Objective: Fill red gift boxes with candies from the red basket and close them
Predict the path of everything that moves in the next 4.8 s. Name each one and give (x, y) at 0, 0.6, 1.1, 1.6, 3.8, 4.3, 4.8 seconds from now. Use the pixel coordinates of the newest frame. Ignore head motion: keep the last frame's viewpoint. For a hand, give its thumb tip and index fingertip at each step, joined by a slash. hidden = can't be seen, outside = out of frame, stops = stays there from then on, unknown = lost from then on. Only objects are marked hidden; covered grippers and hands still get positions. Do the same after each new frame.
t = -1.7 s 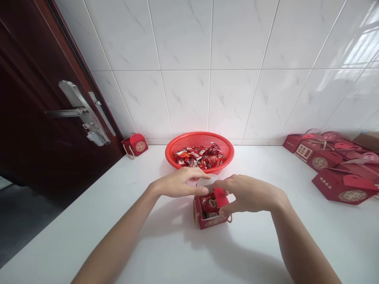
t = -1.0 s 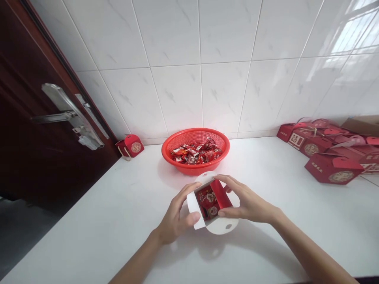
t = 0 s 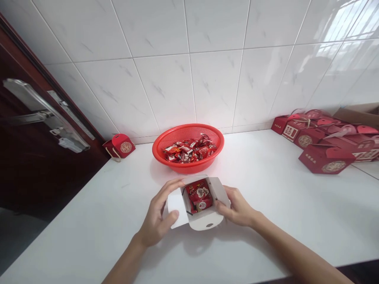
left hand: (179, 206)/(186, 185) (187, 205)/(189, 213) (187, 199)/(194, 200) (197, 198)/(199, 194) unknown
right hand: (214, 202)/(215, 203) (213, 206)/(217, 209) (206, 206)/(213, 212) (207, 199)/(213, 209) (213, 198)/(226, 212) (213, 196)/(219, 198) (214, 195)/(211, 192)

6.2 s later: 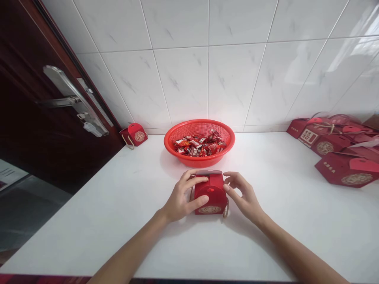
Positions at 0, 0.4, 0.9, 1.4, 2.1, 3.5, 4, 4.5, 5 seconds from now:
red gift box with rope handles and round gold emblem: (209, 195) (210, 195) (210, 196) (209, 196) (209, 195) (210, 196) (203, 194) (186, 201) (198, 187)
left hand: (208, 196)/(208, 181) (209, 197)/(207, 176) (209, 197)/(207, 177) (207, 196)/(204, 185) (205, 194)/(202, 175) (197, 186)/(197, 181) (183, 181)/(185, 178) (185, 183)/(183, 172) (195, 190)/(188, 169)
right hand: (225, 184)/(223, 177) (223, 186)/(221, 177) (223, 186)/(220, 177) (222, 185)/(219, 179) (225, 181)/(221, 177) (241, 171)/(236, 163) (206, 164)/(207, 161) (177, 186)/(175, 169) (189, 159)/(190, 149)

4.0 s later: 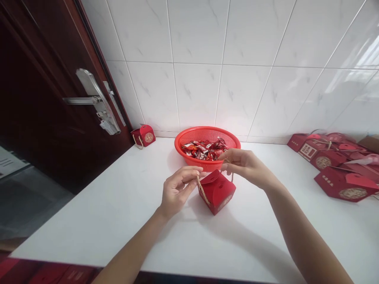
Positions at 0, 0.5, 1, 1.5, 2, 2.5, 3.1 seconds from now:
red gift box with rope handles and round gold emblem: (216, 192) (199, 197) (211, 185) (205, 187) (206, 188) (212, 188) (263, 166)
left hand: (197, 180)/(200, 177) (198, 182)/(198, 172) (207, 190)/(201, 169) (199, 180)/(191, 163) (203, 181)/(200, 167) (207, 184)/(202, 168) (208, 189)/(208, 178)
right hand: (220, 166)/(219, 164) (193, 183)/(191, 169) (207, 160)/(207, 151) (205, 162)/(202, 155) (203, 165)/(201, 159) (207, 164)/(205, 159) (273, 146)/(272, 141)

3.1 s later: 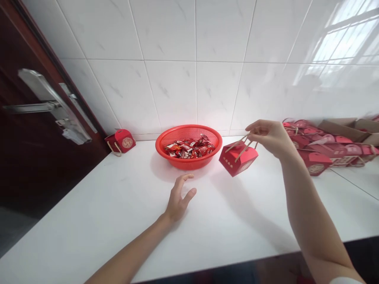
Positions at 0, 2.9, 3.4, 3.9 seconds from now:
red gift box with rope handles and round gold emblem: (238, 158) (292, 165) stops
right hand: (248, 137)/(246, 133) (237, 192)/(235, 191) stops

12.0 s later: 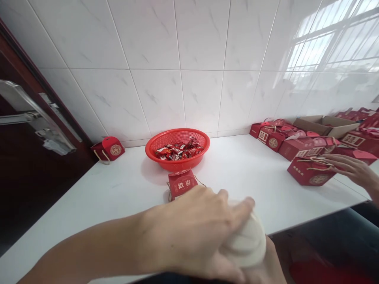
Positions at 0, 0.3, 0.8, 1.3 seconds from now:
drinking bottle with cream lid: (244, 239) (242, 237) (234, 228) (234, 228)
left hand: (238, 273)/(243, 215) (228, 258)/(261, 220) (220, 263)/(261, 213) (220, 249)/(248, 209)
right hand: (266, 231)/(257, 188) (225, 253)/(228, 215) (222, 251)/(226, 216) (221, 250)/(224, 223)

